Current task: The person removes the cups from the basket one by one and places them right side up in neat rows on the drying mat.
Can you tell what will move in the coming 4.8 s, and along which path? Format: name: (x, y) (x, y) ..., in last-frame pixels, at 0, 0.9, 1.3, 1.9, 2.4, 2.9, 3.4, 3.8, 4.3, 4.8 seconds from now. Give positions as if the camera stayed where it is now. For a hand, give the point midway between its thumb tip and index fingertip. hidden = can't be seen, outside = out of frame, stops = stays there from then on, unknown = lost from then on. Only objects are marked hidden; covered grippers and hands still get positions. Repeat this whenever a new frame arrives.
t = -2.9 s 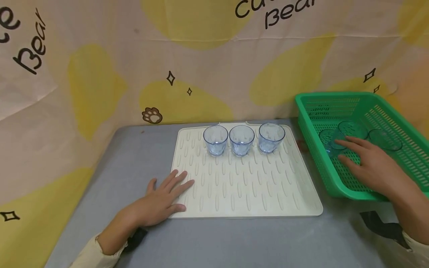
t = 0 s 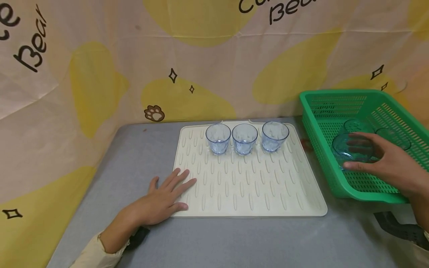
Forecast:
clear blue cup: (350, 151) (354, 149) (358, 149) (358, 149) (320, 160) (268, 162) (242, 162) (232, 156) (230, 154) (225, 162)
right hand: (346, 150) (347, 147) (350, 146) (353, 148) (313, 160) (261, 162) (236, 162) (225, 157) (223, 155) (219, 163)

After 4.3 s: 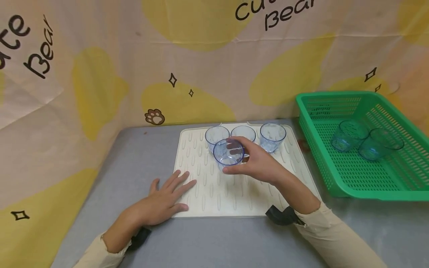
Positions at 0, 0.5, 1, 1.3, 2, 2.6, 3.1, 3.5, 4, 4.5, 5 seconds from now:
clear blue cup: (229, 155) (224, 163) (226, 166) stops
right hand: (222, 156) (218, 164) (220, 167) (220, 167) (222, 166) (225, 166) (226, 167) (235, 167) (292, 156) (370, 141) (382, 145)

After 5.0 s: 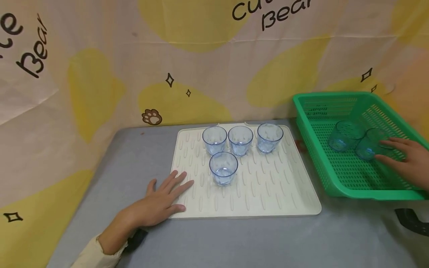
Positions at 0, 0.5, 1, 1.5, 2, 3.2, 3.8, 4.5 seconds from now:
clear blue cup: (375, 144) (374, 149) (371, 155) (362, 160) (360, 162) (366, 157) (358, 157) (360, 155)
right hand: (379, 145) (377, 151) (369, 150) (366, 157) (359, 161) (361, 156) (354, 156) (356, 154)

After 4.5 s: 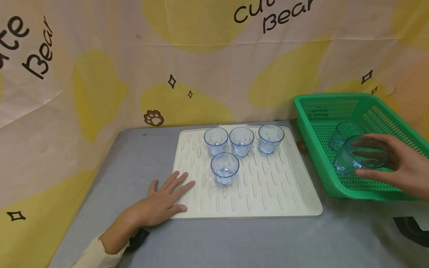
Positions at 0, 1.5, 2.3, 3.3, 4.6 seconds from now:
clear blue cup: (361, 156) (340, 155) (286, 157) (263, 163) (257, 168)
right hand: (356, 155) (337, 155) (280, 155) (257, 161) (251, 166)

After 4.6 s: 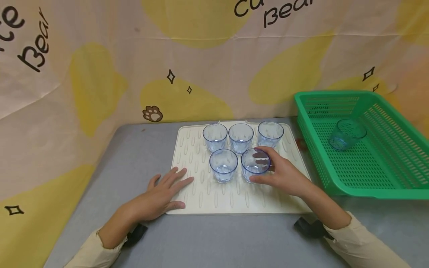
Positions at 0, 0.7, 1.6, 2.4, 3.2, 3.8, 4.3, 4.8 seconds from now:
clear blue cup: (347, 134) (347, 134) (347, 134) (347, 134) (345, 137) (344, 147) (341, 156) (343, 160)
right hand: (250, 163) (250, 164) (276, 144) (347, 144) (352, 147) (355, 154) (341, 157) (338, 160)

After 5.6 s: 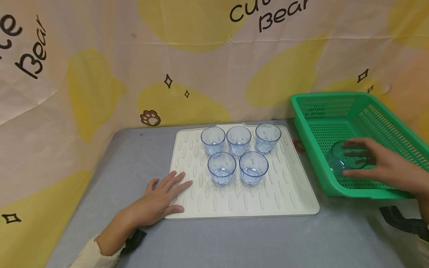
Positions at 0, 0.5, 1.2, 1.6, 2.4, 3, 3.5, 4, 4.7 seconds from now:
clear blue cup: (346, 158) (349, 153) (351, 153) (355, 150) (332, 156) (307, 162) (287, 171) (285, 169) (286, 166)
right hand: (343, 158) (346, 154) (347, 154) (351, 150) (331, 157) (305, 162) (282, 169) (282, 166) (283, 162)

